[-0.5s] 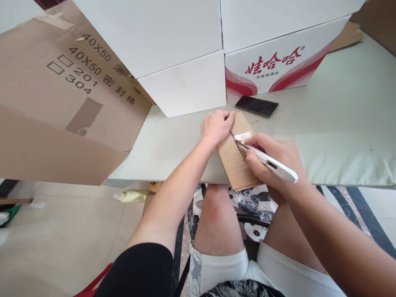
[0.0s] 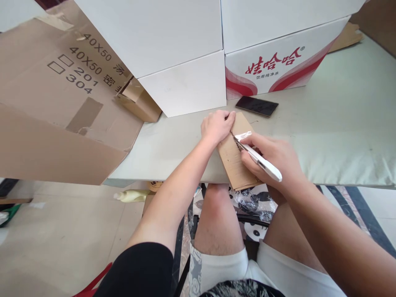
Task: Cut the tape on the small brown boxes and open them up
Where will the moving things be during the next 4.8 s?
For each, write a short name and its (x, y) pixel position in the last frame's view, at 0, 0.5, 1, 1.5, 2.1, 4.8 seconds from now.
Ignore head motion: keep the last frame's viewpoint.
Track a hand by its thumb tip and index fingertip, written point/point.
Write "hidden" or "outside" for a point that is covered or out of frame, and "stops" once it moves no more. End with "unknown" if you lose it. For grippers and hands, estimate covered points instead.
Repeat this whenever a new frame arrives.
white utility knife: (260, 161) (317, 170) (317, 157) (322, 147) stops
small brown box with torn flap: (240, 154) (246, 152) (246, 153) (242, 153) (248, 152) (276, 192)
left hand: (235, 112)/(230, 127) (234, 112)/(227, 127) (229, 116)/(226, 126) (224, 118)/(232, 121) (226, 108)/(227, 112) (215, 203)/(211, 187)
right hand: (247, 152)/(241, 149) (286, 147)/(279, 143) (309, 162)/(311, 149) (262, 176)/(262, 167) (283, 163)/(283, 170) (325, 195)/(316, 164)

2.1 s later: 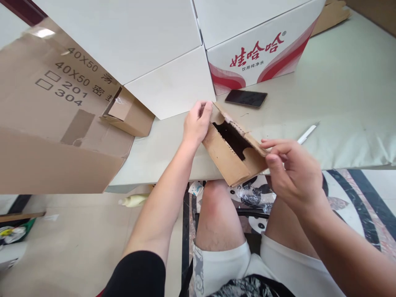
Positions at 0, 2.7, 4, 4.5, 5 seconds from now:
small brown box with torn flap: (234, 147) (266, 184) (227, 199) (261, 202) outside
left hand: (210, 104)/(213, 108) (206, 200)/(203, 185) (169, 195)/(190, 173) (202, 169)/(203, 166) (215, 146)/(215, 138)
right hand: (266, 154)/(267, 161) (312, 182)/(306, 151) (269, 199)/(284, 163) (316, 211)/(298, 195) outside

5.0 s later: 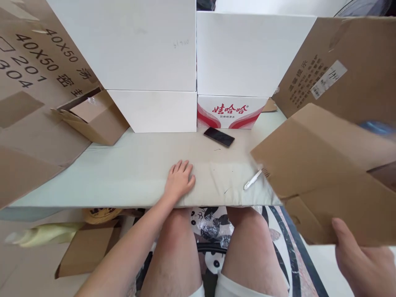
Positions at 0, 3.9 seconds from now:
right hand: (329, 215)/(334, 202) (198, 190)/(197, 189)

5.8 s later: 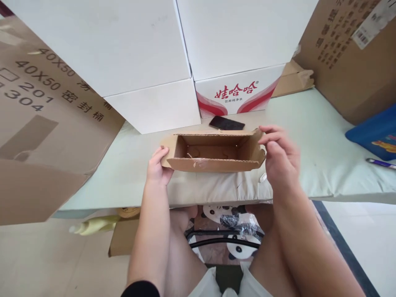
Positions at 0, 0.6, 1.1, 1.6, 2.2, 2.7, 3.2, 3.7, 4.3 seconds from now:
small brown cardboard box: (214, 153) (207, 153) (206, 156) (207, 146) (212, 150) (198, 139) (197, 128) (222, 143) (207, 154)
left hand: (169, 147)/(169, 145) (159, 166)/(162, 149) (169, 179)/(188, 159) (183, 154)/(175, 141) (188, 168)/(177, 142) (169, 150)/(170, 144) (182, 150)/(185, 151) (207, 185)/(206, 197) (202, 156)/(205, 147)
right hand: (268, 140)/(258, 142) (244, 155)/(233, 138) (233, 158)/(220, 144) (232, 151)/(244, 128) (240, 152)/(243, 132) (243, 146)/(234, 143) (215, 166)/(214, 140) (232, 166)/(223, 161) (231, 182)/(224, 176)

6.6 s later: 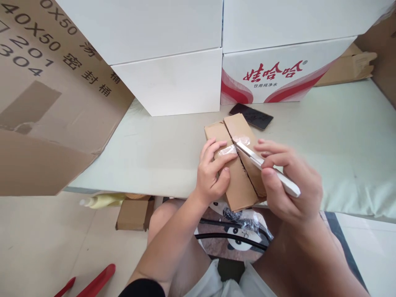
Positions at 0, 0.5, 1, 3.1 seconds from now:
white utility knife: (269, 169) (283, 183) (355, 164) (303, 184)
small brown cardboard box: (239, 162) (240, 161) (245, 162) (241, 138)
left hand: (228, 167)/(236, 156) (228, 166)/(236, 157) (229, 174)/(243, 166) (196, 158)/(188, 138)
right hand: (261, 169)/(259, 173) (275, 172)/(263, 182) (317, 145)/(311, 145) (254, 158)/(275, 135)

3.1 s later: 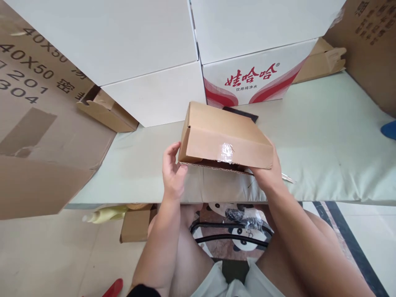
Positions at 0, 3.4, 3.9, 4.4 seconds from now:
small brown cardboard box: (225, 140) (206, 181) (234, 158) outside
right hand: (239, 158)/(259, 134) (240, 161)/(255, 135) (275, 168)/(270, 163) outside

